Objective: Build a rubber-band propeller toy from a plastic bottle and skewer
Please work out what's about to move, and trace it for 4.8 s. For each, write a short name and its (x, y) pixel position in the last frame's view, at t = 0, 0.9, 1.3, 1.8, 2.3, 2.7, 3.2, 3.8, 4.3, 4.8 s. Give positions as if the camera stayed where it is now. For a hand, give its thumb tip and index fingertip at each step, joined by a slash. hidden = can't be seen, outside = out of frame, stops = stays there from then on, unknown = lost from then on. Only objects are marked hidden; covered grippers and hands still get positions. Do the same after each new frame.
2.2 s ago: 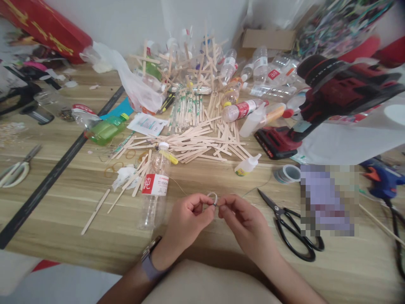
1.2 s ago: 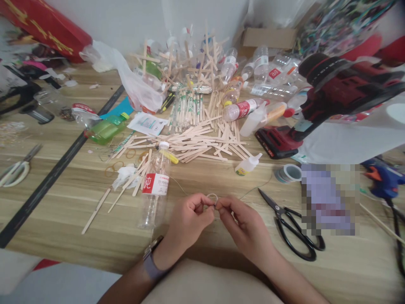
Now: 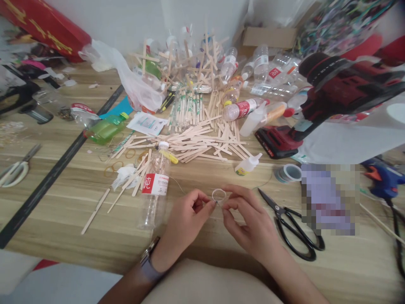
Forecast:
small white plastic ring: (219, 196) (218, 197) (218, 201) (216, 201) (220, 203) (218, 205) stops
thin thread: (254, 188) (246, 195) (246, 194) (247, 195) (250, 192) stops
left hand: (213, 201)/(209, 207) (212, 204)/(218, 205) (216, 208)/(220, 209) (214, 204)/(218, 210) (217, 206)/(214, 214) (213, 209)/(218, 210) (217, 206)/(217, 213) (217, 206)/(217, 210) stops
right hand: (230, 207)/(226, 214) (223, 208)/(217, 210) (224, 206)/(220, 207) (220, 208)/(215, 205) (224, 209)/(219, 215) (225, 209)/(224, 215) (225, 205)/(222, 212) (226, 207)/(220, 211) (231, 204)/(228, 210) (226, 211)/(221, 216)

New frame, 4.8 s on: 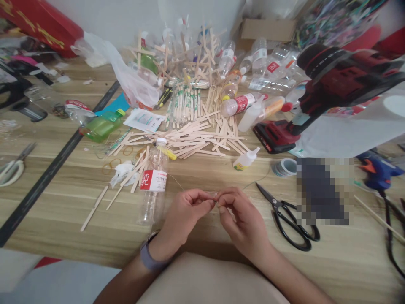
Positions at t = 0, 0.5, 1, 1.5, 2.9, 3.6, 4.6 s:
left hand: (216, 202)/(216, 202) (216, 204)/(217, 205) (216, 205)/(214, 209) (219, 201)/(214, 207) (214, 209)/(214, 211) (216, 209)/(216, 211) (212, 209)/(216, 213)

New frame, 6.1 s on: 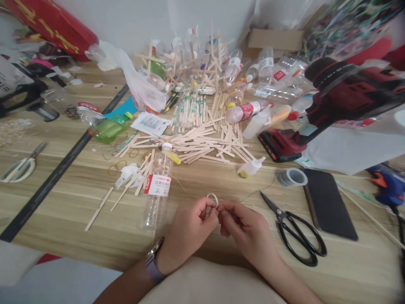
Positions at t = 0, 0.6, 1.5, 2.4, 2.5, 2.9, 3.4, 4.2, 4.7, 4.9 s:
small white plastic ring: (212, 201) (214, 201) (218, 208) (238, 193) (241, 192) (243, 193) (282, 190) hidden hidden hidden
clear red-labelled bottle with skewer: (158, 187) (158, 187) (158, 187) (158, 187) (158, 187) (159, 187) (179, 185) (201, 170) stops
thin thread: (247, 197) (247, 197) (249, 196) (229, 209) (230, 208) (230, 210) (237, 210) (227, 211) hidden hidden
left hand: (211, 211)/(218, 211) (212, 212)/(217, 217) (214, 211)/(217, 215) (201, 229)/(208, 216) (171, 215)/(169, 195) (163, 208)/(143, 185) (180, 214)/(172, 186) (206, 192)/(195, 174) (159, 172)/(164, 177) (160, 170)/(165, 175)
right hand: (223, 210)/(214, 214) (221, 210)/(213, 216) (221, 207)/(220, 210) (243, 189)/(240, 192) (247, 189)/(244, 193) (251, 189)/(251, 193) (292, 190)/(298, 192) (231, 199)/(227, 198) (220, 207)/(216, 207) (221, 206)/(216, 207)

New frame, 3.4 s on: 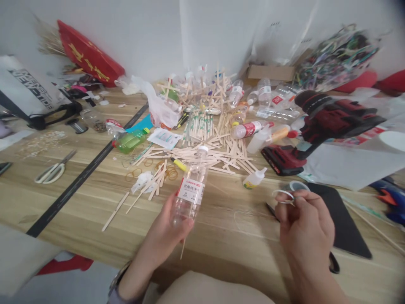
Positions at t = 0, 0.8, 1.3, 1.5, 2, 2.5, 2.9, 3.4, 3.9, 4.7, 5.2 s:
small white plastic ring: (283, 197) hidden hidden hidden hidden hidden (252, 202) stops
clear red-labelled bottle with skewer: (190, 191) (210, 178) (211, 178) (211, 178) (211, 178) (211, 178) (211, 178) (211, 178) (211, 178) (211, 176) (217, 179)
yellow rubber band: hidden hidden hidden hidden (173, 170) (194, 193) (223, 227) (230, 227) (239, 218) (219, 224) (222, 228)
thin thread: (244, 215) (234, 217) hidden hidden hidden hidden hidden hidden hidden hidden hidden
left hand: (192, 215)/(184, 191) (215, 197)/(204, 182) (171, 179)/(175, 185) (172, 178)/(176, 182) (173, 175)/(174, 176) (198, 192)/(195, 196) (227, 219)/(220, 225) (231, 224)/(225, 231) (210, 215)/(208, 218) (220, 223)/(218, 232) (224, 239)/(223, 240)
right hand: (290, 195)/(297, 197) (237, 205)/(234, 204) (228, 212)/(224, 213) (228, 212)/(224, 213) (230, 212)/(226, 213) (233, 214)/(228, 204) (240, 220)/(241, 233) (238, 227)/(240, 237) (232, 223)/(227, 211) (216, 231)/(214, 228) (218, 223)/(220, 228)

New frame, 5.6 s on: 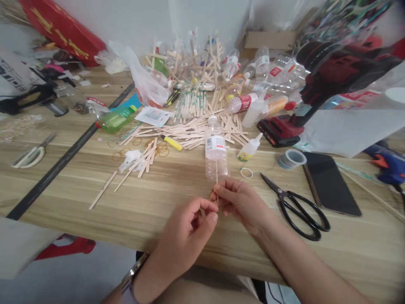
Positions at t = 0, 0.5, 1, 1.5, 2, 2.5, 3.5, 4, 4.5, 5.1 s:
clear red-labelled bottle with skewer: (215, 149) (210, 144) (197, 144) (199, 149) (196, 147) (193, 146) (206, 146) (216, 145) (211, 139) (198, 145)
yellow rubber band: (215, 200) (208, 187) (208, 187) (211, 185) (208, 184) (209, 183) (216, 186) (220, 180) (215, 179) (210, 186)
left hand: (215, 211)/(217, 213) (201, 186)/(201, 196) (223, 183)/(223, 197) (221, 185)/(215, 193) (215, 180)/(209, 189) (214, 175)/(208, 185) (219, 185)/(218, 194) (220, 193)/(218, 199) (203, 179)/(197, 178) (208, 188)/(209, 200)
right hand: (210, 186)/(215, 195) (210, 187)/(214, 194) (214, 182)/(215, 195) (210, 185)/(209, 184) (205, 186)/(207, 193) (217, 180)/(218, 190) (206, 196)/(210, 202) (215, 177)/(221, 187) (214, 181)/(218, 189) (207, 187)/(211, 198)

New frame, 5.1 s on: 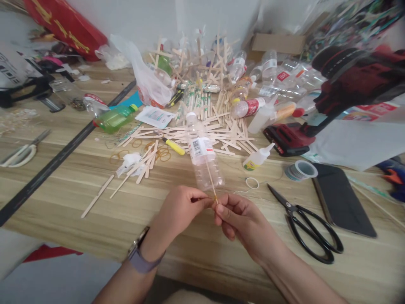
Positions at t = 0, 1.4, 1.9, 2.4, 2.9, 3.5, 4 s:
clear red-labelled bottle with skewer: (202, 152) (197, 146) (216, 152) (207, 144) (225, 149) (228, 141) (211, 146)
yellow rubber band: (215, 200) (207, 193) (220, 201) (221, 200) (224, 194) (222, 195) (217, 198)
left hand: (213, 201)/(214, 215) (216, 187)/(207, 196) (220, 193)/(212, 202) (227, 200)/(223, 205) (225, 209)/(221, 202) (210, 196)/(214, 199) (215, 197)/(219, 201)
right hand: (214, 204)/(217, 214) (215, 208)/(216, 213) (232, 200)/(232, 212) (209, 215)/(212, 218) (220, 195)/(227, 209) (223, 201)/(228, 216) (215, 203)/(222, 218)

